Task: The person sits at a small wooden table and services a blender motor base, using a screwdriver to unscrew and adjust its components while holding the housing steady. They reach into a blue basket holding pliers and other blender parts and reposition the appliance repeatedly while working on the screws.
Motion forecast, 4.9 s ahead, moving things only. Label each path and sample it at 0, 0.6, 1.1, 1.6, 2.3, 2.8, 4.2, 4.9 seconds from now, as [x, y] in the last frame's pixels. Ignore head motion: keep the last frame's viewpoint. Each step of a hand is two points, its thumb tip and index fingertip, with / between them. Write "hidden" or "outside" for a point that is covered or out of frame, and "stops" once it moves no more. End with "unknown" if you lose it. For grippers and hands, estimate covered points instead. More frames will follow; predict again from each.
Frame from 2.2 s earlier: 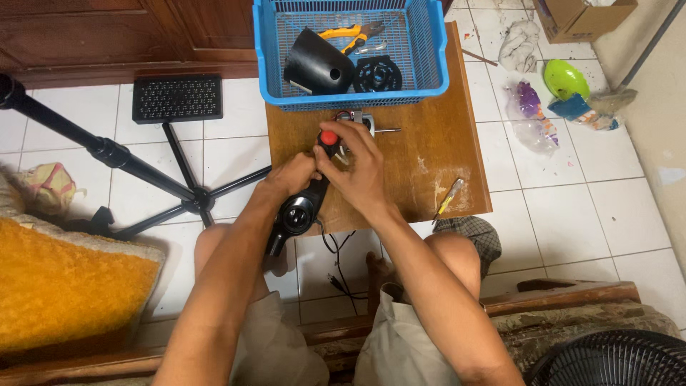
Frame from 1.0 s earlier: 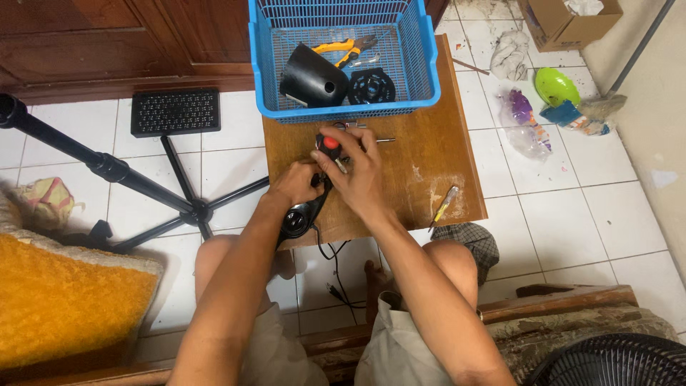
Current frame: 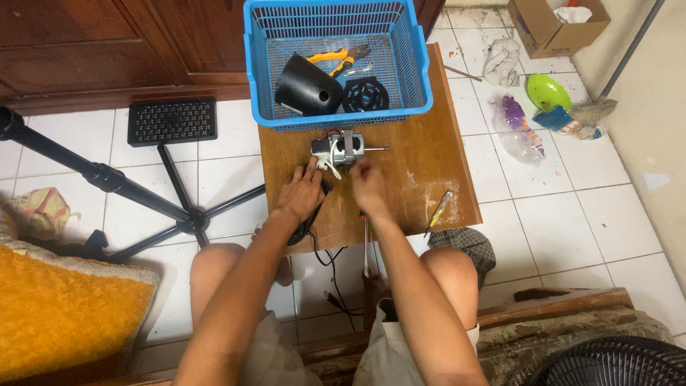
red and black screwdriver: [364, 218] [346, 229] stops
left hand: [321, 192]/[316, 174] [326, 178]/[312, 179] [312, 186]/[317, 178] [317, 189]/[324, 174] [313, 187]/[319, 178] [317, 187]/[312, 178] [321, 180]/[312, 169] [311, 172]/[306, 169]
right hand: [349, 155]/[354, 158] [319, 211]/[324, 196] [306, 206]/[330, 185] [308, 209]/[331, 189] [307, 209]/[330, 188] [307, 208]/[328, 189] [307, 211]/[324, 191] [306, 209]/[319, 193]

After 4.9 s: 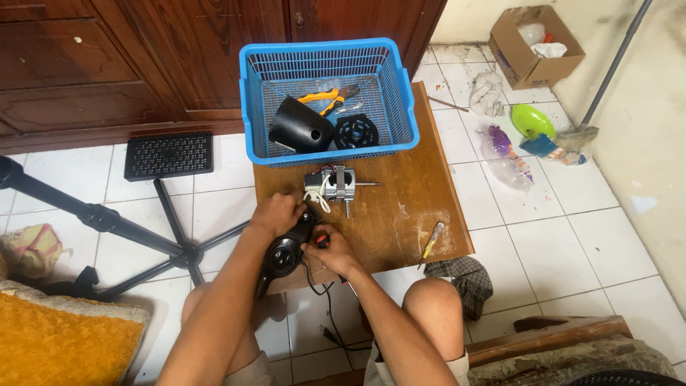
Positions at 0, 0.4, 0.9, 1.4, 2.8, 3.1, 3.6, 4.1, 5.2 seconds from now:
red and black screwdriver: [334, 261] [334, 261] [334, 261] [332, 262] [332, 263] [333, 261] [334, 261] [332, 262] [341, 227]
black plastic switch housing with cord: [284, 253] [282, 254] [285, 254] [289, 256] [287, 256] [286, 254] [286, 254] [291, 256] [303, 232]
left hand: [302, 207]/[297, 204] [299, 225]/[305, 213] [301, 211]/[303, 204] [308, 214]/[305, 215] [311, 213]/[303, 215] [313, 208]/[299, 201] [304, 220]/[306, 204] [308, 210]/[302, 217] [315, 251]/[287, 216]
right hand: [296, 245]/[310, 228] [297, 249]/[314, 229] [297, 245]/[311, 226] [295, 248]/[311, 228] [297, 247]/[313, 228] [298, 246]/[312, 229] [298, 246]/[313, 229] [297, 249]/[309, 229] [307, 220]/[312, 211]

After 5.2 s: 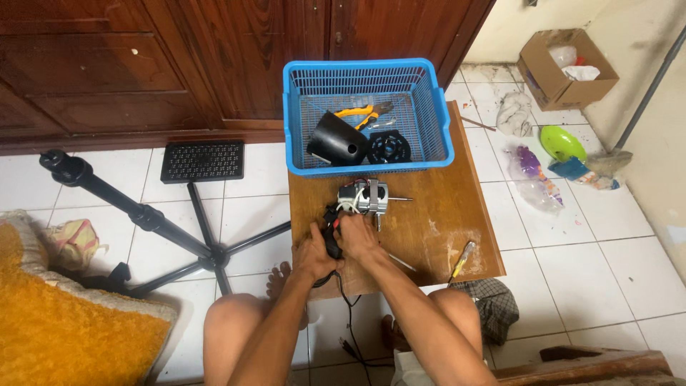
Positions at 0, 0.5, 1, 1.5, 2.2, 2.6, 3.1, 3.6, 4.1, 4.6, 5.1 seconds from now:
red and black screwdriver: [370, 242] [368, 240] [368, 238] [383, 229] [381, 230] [379, 235] [376, 241] [380, 232] [380, 235] [380, 245] [377, 227]
left hand: [343, 265]/[316, 227] [346, 264]/[326, 232] [347, 264]/[327, 232] [348, 266]/[329, 234] [347, 264]/[329, 231] [349, 262]/[328, 229] [349, 264]/[328, 230] [350, 265]/[329, 228] [349, 265]/[329, 229] [349, 267]/[330, 230] [351, 252]/[329, 220]
right hand: [336, 233]/[342, 225] [338, 226]/[349, 220] [335, 224]/[349, 222] [352, 237]/[346, 227] [351, 238]/[342, 224] [347, 234]/[346, 224] [337, 224]/[351, 222] [353, 238]/[344, 229] [351, 237]/[345, 226] [343, 227]/[350, 224] [351, 236]/[345, 227]

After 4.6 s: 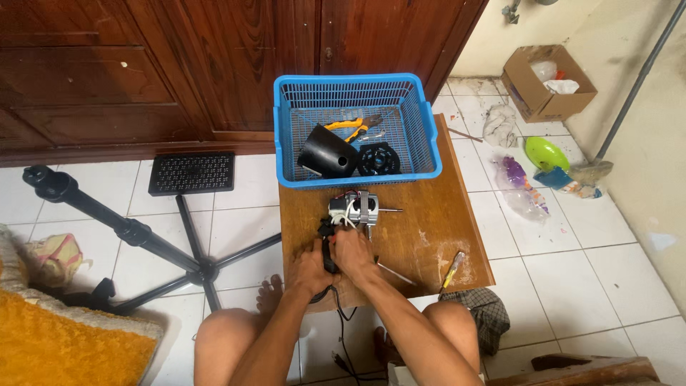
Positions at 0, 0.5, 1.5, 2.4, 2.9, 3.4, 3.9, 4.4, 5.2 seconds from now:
red and black screwdriver: [370, 258] [367, 241] [359, 242] [367, 247] [359, 247] [390, 279] [408, 200] [379, 286] [380, 264]
black plastic switch housing with cord: [326, 257] [319, 270] [319, 276] [321, 277] [321, 276] [318, 275] [319, 273] [320, 285] [310, 286]
small black pivot bracket: [326, 227] [325, 226] [323, 225] [330, 225] [325, 224] [328, 223] [330, 221] [339, 227] [359, 219]
left hand: [338, 281]/[319, 244] [340, 266]/[318, 234] [340, 260]/[325, 237] [344, 261]/[334, 238] [339, 251]/[324, 232] [342, 259]/[319, 233] [344, 257]/[320, 230] [338, 261]/[336, 238] [329, 270]/[333, 236]
right hand: [332, 241]/[339, 237] [340, 250]/[334, 241] [344, 253]/[342, 246] [345, 253]/[343, 245] [345, 248]/[350, 250] [368, 244]/[367, 240] [408, 157]/[405, 158] [362, 236]/[356, 244] [371, 222]/[368, 236]

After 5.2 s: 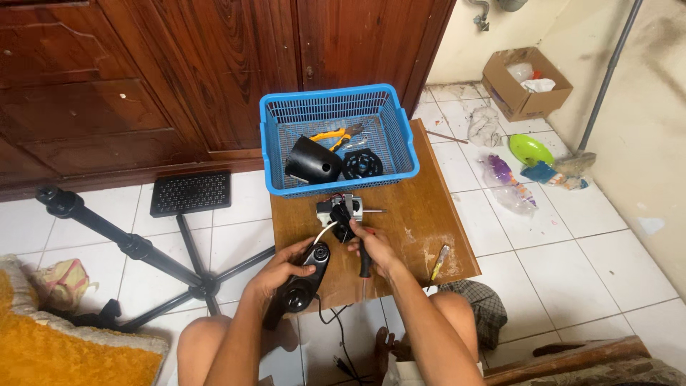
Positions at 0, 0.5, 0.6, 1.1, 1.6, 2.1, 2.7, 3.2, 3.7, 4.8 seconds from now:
red and black screwdriver: [364, 263] [371, 275] [365, 278] [371, 289] [389, 272] [394, 293] [381, 286] [406, 282] [385, 289] [384, 298]
black plastic switch housing with cord: [298, 287] [295, 292] [304, 301] [324, 306] [321, 299] [323, 296] [328, 280] [328, 274] stops
left hand: [315, 270]/[318, 239] [314, 284]/[305, 240] [324, 290]/[314, 249] [335, 285]/[320, 251] [311, 265]/[323, 259] [324, 268]/[316, 251] [307, 254]/[316, 250] [318, 260]/[319, 254] [333, 273]/[334, 270] [319, 273]/[322, 276]
right hand: [353, 223]/[352, 238] [347, 236]/[348, 235] [343, 239]/[344, 236] [342, 253]/[343, 251] [409, 243]/[404, 245] [403, 254]/[397, 265] [395, 254]/[391, 262] [407, 281]/[422, 271] [379, 288]/[397, 275] [380, 299]/[401, 286]

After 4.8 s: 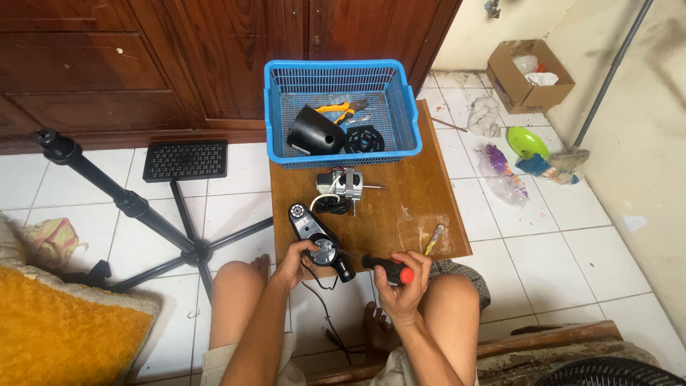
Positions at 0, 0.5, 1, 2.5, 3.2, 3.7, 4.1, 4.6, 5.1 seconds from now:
red and black screwdriver: [381, 266] [363, 266] [347, 251] [351, 233] [353, 228] [360, 229] [365, 226] stops
right hand: [377, 267]/[398, 255] [356, 266]/[372, 253] [340, 258]/[360, 243] [355, 241]/[365, 221] [362, 231]/[372, 213] [367, 220]/[381, 207] [376, 221]/[383, 207] [378, 224]/[383, 211] [383, 226]/[390, 207]

